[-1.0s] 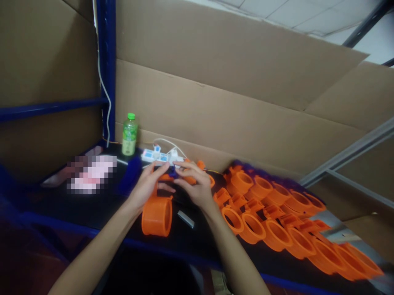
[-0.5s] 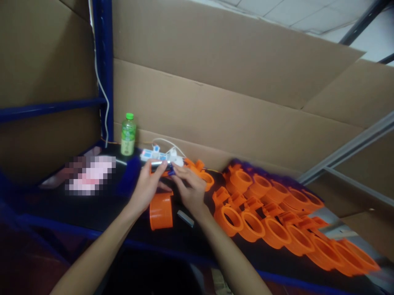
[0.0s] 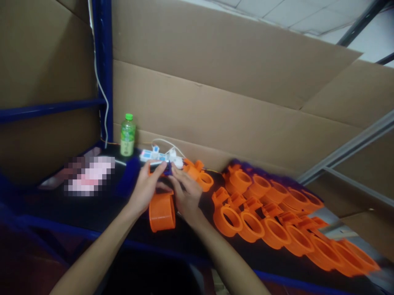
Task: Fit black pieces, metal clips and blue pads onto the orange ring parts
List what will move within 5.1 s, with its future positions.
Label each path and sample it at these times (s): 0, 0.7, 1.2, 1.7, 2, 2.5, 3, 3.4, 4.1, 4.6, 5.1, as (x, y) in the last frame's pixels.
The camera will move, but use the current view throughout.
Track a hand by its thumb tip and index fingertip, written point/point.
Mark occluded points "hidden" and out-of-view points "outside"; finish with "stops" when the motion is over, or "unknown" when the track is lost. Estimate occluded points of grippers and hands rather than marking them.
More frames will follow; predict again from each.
orange plastic ring part: (162, 205) (169, 202) (156, 188) (158, 191) (160, 186) (164, 184) (163, 184) (167, 182) (163, 178) (214, 159) (217, 170)
small blue plastic clip: (168, 169) (170, 168) (147, 154) (151, 154) (149, 154) (153, 158) (156, 167) (159, 179) (147, 163) (215, 148) (217, 159)
flat blue pad: hidden hidden hidden hidden (169, 157) (172, 168) (173, 175) (178, 181) (163, 166) (212, 140) (216, 155)
left hand: (168, 162)/(165, 162) (163, 161)/(159, 162) (152, 153)/(150, 157) (155, 153)/(156, 154) (153, 154)/(152, 155) (159, 159)/(148, 151) (168, 170)/(156, 151) (174, 186)/(162, 158) (160, 163)/(142, 148) (165, 164)/(156, 148) (167, 165)/(165, 158)
right hand: (171, 177)/(168, 170) (175, 174)/(172, 166) (178, 166)/(172, 160) (153, 183)/(154, 178) (174, 167)/(176, 156) (178, 172)/(174, 166) (176, 169)/(173, 163) (179, 171)/(178, 168) (158, 194)/(168, 162) (213, 165)/(219, 151) (216, 169)/(223, 166)

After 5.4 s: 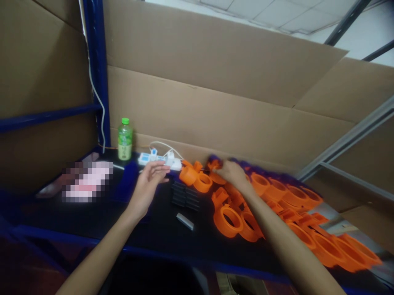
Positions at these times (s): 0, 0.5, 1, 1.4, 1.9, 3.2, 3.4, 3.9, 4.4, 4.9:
orange plastic ring part: (203, 180) (203, 180) (203, 180) (202, 179) (207, 162) (159, 156) (156, 158) (152, 158) (157, 169) (166, 177)
flat blue pad: (213, 158) (212, 164) stops
thin metal clip: hidden hidden hidden hidden hidden hidden (180, 219) (192, 195) (194, 182) (193, 179)
left hand: (165, 169)/(165, 163) (166, 169)/(167, 165) (169, 170)/(170, 167) (168, 171)/(170, 167) (170, 171)/(172, 167) (172, 175)/(174, 171) (166, 172)/(170, 169) (175, 176)/(177, 172) (180, 181)/(182, 169) (178, 180)/(181, 169)
right hand: (214, 168)/(221, 166) (213, 172)/(221, 170) (212, 170)/(219, 171) (201, 185)/(201, 170) (206, 172)/(208, 155) (191, 220)/(183, 219) (191, 218)/(184, 220) (196, 197)/(194, 199) (198, 182)/(199, 185) (198, 180)/(198, 184)

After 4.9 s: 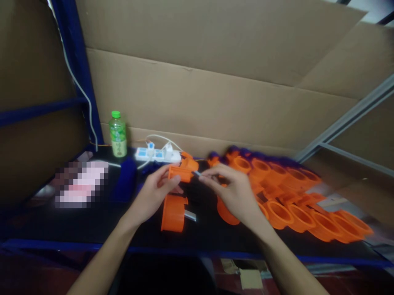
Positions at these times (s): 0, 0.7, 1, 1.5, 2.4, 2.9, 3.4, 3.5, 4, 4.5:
orange plastic ring part: (174, 203) (175, 213) (173, 217) (168, 201) (170, 209) (159, 199) (159, 200) (159, 200) (164, 197) (163, 208)
thin metal clip: (197, 174) (193, 176) (183, 175) (170, 161) (174, 165) (159, 157) (156, 157) (156, 158) hidden hidden
black plastic piece: hidden hidden hidden (183, 191) (174, 171) (160, 163) (157, 163) (157, 163) (155, 161) hidden
small blue plastic clip: hidden hidden hidden hidden hidden hidden hidden (170, 166) (172, 155) (166, 166)
left hand: (181, 176)/(183, 164) (189, 187)/(187, 168) (191, 189)/(192, 177) (171, 166)/(170, 163) (181, 175)/(179, 173) (157, 159)/(157, 166) (151, 156)/(153, 166) (151, 156)/(153, 165) (152, 154)/(153, 159) (161, 159)/(164, 162)
right hand: (202, 175)/(202, 179) (197, 177)/(198, 180) (184, 177)/(187, 178) (182, 197)/(177, 192) (184, 176)/(178, 170) (185, 163)/(175, 159) (175, 165)/(173, 165) (174, 164)/(172, 165) (176, 154)/(175, 151) (174, 172)/(167, 165)

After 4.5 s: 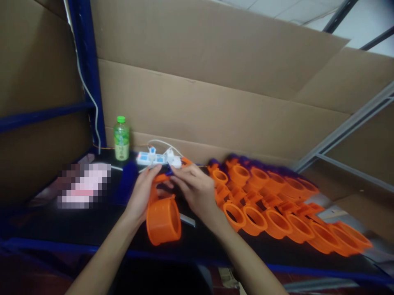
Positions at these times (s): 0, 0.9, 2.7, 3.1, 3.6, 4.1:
orange plastic ring part: (163, 212) (167, 217) (161, 190) (169, 186) stops
small blue plastic clip: (167, 170) (167, 172) (144, 156) (150, 160) (153, 165) (153, 170)
flat blue pad: hidden hidden hidden (172, 160) (170, 165) (173, 171)
left hand: (163, 164)/(166, 167) (160, 162)/(170, 161) (147, 156)/(145, 154) (156, 160)/(146, 151) (162, 165)/(152, 154) (165, 169)/(153, 155)
right hand: (175, 177)/(168, 169) (170, 182)/(164, 162) (162, 182)/(163, 180) (186, 167)/(184, 151) (185, 174)/(178, 165) (182, 184)/(175, 169)

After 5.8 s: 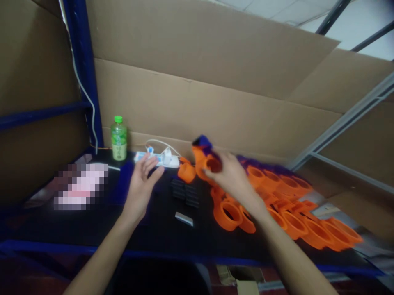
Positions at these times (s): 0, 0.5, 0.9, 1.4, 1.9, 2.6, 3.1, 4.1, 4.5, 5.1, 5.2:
orange plastic ring part: (207, 161) (214, 167) (216, 166) (215, 166) (219, 168) stops
orange plastic ring part: (187, 170) (187, 170) (187, 170) (187, 170) (189, 168) (155, 192) (162, 198) (166, 209) (163, 211) (159, 218) (160, 226)
small blue plastic clip: (206, 148) (215, 158) (217, 157) (215, 157) hidden hidden hidden hidden hidden hidden hidden
flat blue pad: (202, 142) (213, 154) stops
thin metal clip: hidden hidden hidden hidden hidden (179, 216) (179, 216) (195, 181) (195, 180) (195, 185) (193, 188)
left hand: (162, 167)/(152, 152) (166, 170)/(164, 161) (169, 173)/(169, 164) (170, 173)/(170, 166) (169, 173)/(170, 166) (155, 161)/(156, 164) (166, 168)/(165, 164) (179, 180)/(178, 170) (181, 183)/(181, 171) (183, 188)/(184, 178) (188, 195)/(189, 186)
right hand: (205, 167)/(211, 150) (214, 165)/(220, 163) (214, 165)/(221, 162) (211, 163)/(219, 154) (191, 174)/(193, 160) (183, 222)/(178, 211) (187, 219)/(183, 218) (199, 180)/(198, 184) (198, 179)/(198, 184) (198, 182)/(199, 188) (195, 186)/(194, 190)

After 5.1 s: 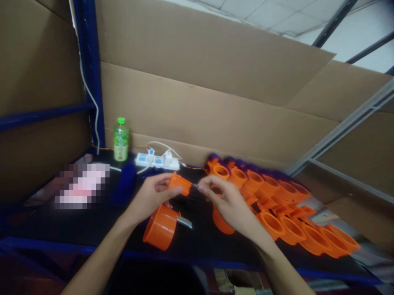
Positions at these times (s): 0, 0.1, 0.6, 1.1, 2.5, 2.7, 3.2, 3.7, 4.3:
orange plastic ring part: (164, 216) (164, 224) (165, 217) (164, 217) (174, 222) (174, 220) (168, 204) (173, 208) (165, 213)
thin metal clip: (196, 187) (193, 190) (197, 188) (201, 192) (180, 179) (179, 176) (173, 167) (179, 172) (176, 172)
black plastic piece: hidden hidden hidden hidden hidden hidden (194, 204) (194, 191) (176, 178)
left hand: (184, 190)/(184, 180) (189, 197)/(189, 188) (183, 187)/(183, 180) (179, 181)/(183, 176) (186, 193)/(187, 187) (185, 190)/(185, 183) (173, 174)/(170, 172) (183, 185)/(177, 174) (179, 179)/(179, 180)
right hand: (199, 184)/(199, 190) (195, 188)/(195, 192) (200, 186)/(201, 191) (200, 184)/(202, 189) (180, 178)/(182, 181) (180, 174)/(182, 179) (199, 210)/(196, 208) (201, 195)/(200, 188) (187, 185)/(176, 176)

